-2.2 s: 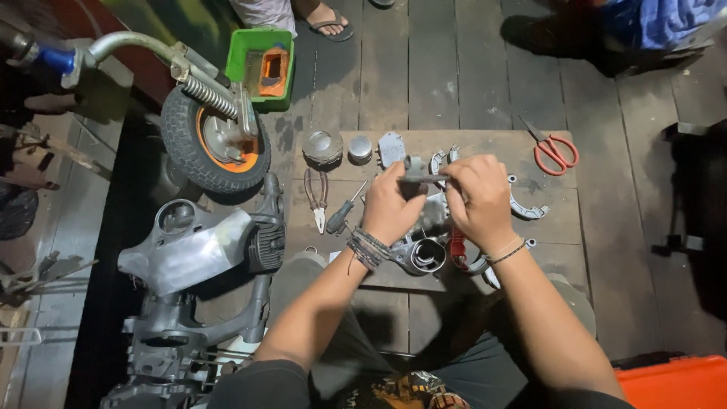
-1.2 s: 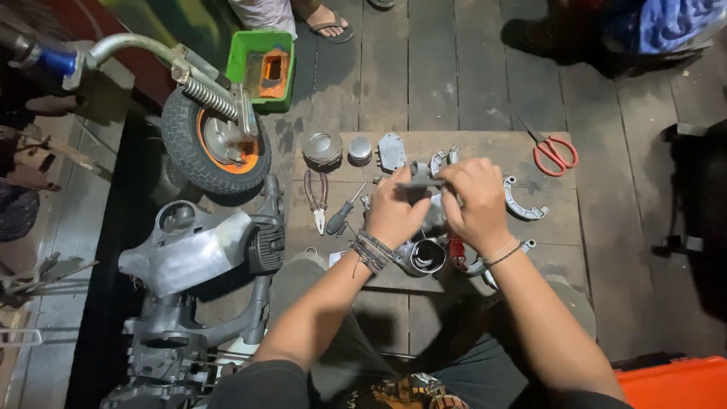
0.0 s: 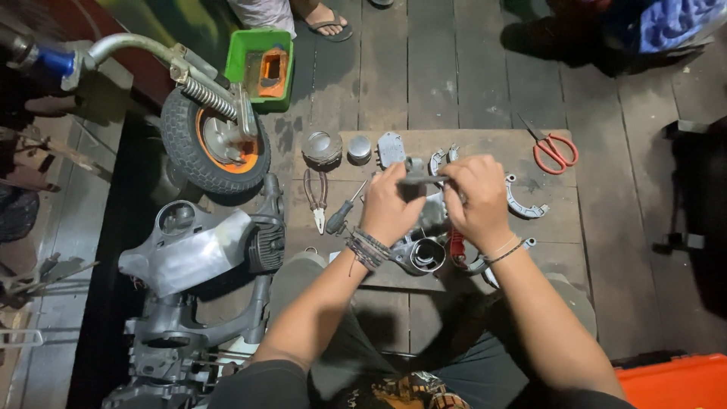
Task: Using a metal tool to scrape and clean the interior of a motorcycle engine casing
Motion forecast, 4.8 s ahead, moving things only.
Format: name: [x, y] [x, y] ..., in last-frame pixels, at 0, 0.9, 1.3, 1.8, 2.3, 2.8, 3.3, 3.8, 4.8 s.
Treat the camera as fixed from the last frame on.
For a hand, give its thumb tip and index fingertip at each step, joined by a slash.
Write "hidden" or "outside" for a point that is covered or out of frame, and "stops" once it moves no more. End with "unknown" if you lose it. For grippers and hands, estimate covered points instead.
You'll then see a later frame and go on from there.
small wire brush: [425, 180] [423, 181] [424, 180] [424, 181] [414, 190] [415, 188] [417, 183] stops

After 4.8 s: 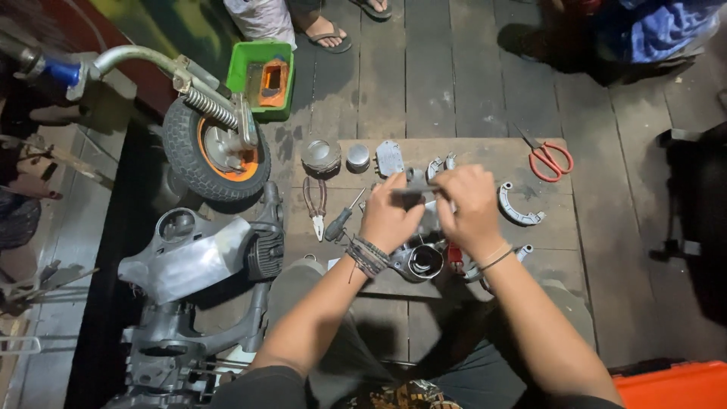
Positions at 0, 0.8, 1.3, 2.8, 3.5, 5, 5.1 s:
small wire brush: [418, 190] [405, 199] [449, 173] [426, 186] [412, 192] [432, 184] [419, 193]
left hand: [417, 204]/[419, 182] [419, 208]/[421, 189] [415, 199]/[404, 184] [414, 206]/[418, 183] [419, 208]/[419, 194] [413, 205]/[414, 185] [419, 206]/[423, 189]
right hand: [435, 188]/[430, 182] [424, 198]/[421, 188] [455, 175]/[444, 171] [444, 188]/[439, 179] [433, 190]/[425, 184] [449, 185]/[442, 176] [439, 191]/[434, 182]

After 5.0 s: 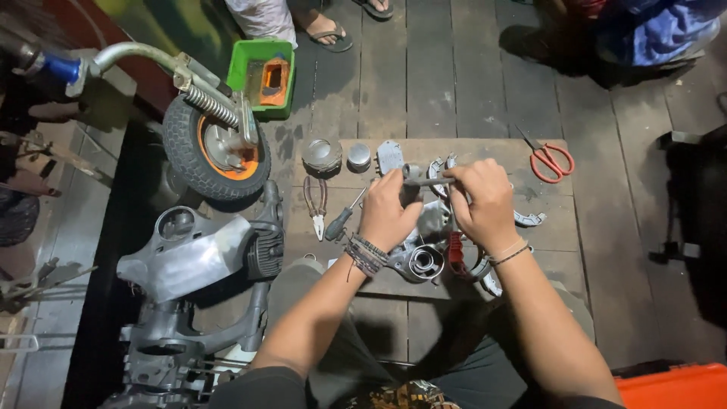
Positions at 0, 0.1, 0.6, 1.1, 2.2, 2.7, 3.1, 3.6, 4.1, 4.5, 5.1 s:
small wire brush: [433, 182] [420, 191] [413, 195] [411, 194] [429, 181] [422, 186] [429, 181] [424, 186] [416, 192] [423, 186] [425, 183]
right hand: [451, 183]/[444, 174] [441, 189]/[435, 180] [436, 191]/[427, 186] [431, 193]/[424, 185] [449, 182]/[442, 175] [442, 186]/[437, 178] [450, 183]/[443, 173] [446, 185]/[440, 177] [438, 189]/[432, 183] [446, 186]/[437, 179] [447, 182]/[439, 175]

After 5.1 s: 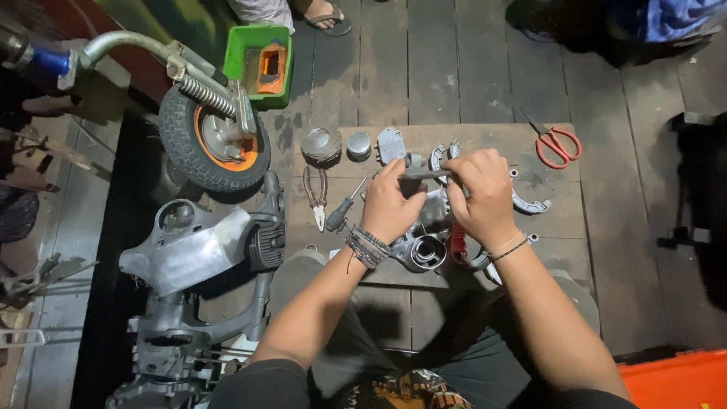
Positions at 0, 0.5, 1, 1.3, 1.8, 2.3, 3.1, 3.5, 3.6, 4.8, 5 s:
left hand: [419, 190]/[420, 173] [422, 196]/[423, 181] [421, 196]/[424, 181] [418, 189]/[420, 172] [424, 198]/[425, 182] [424, 197]/[423, 183] [420, 193]/[420, 172] [418, 193]/[417, 174] [425, 200]/[423, 187] [423, 197]/[422, 183] [426, 200]/[420, 191]

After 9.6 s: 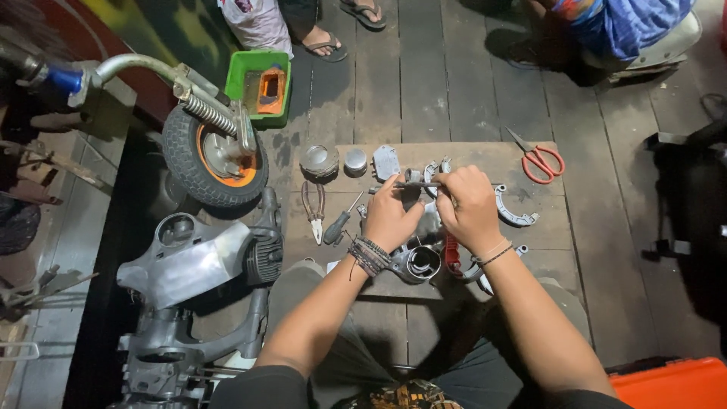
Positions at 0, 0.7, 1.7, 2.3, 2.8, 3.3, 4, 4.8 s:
small wire brush: [420, 184] [431, 181] [416, 185] [433, 178] [419, 179] [410, 185] [438, 160] [413, 177]
silver engine casing: [426, 231] [428, 232] [423, 229] [422, 229] [422, 226] [421, 225] [401, 224] [413, 225]
left hand: [420, 205]/[416, 187] [417, 204]/[415, 174] [421, 203]/[417, 188] [423, 194]/[420, 179] [413, 200]/[407, 176] [414, 200]/[414, 183] [399, 177]/[393, 170] [408, 199]/[411, 186]
right hand: [437, 187]/[433, 181] [447, 186]/[443, 177] [435, 185]/[430, 180] [448, 182]/[444, 174] [436, 181]/[432, 173] [429, 185]/[422, 178] [457, 171]/[453, 165] [431, 186]/[425, 177]

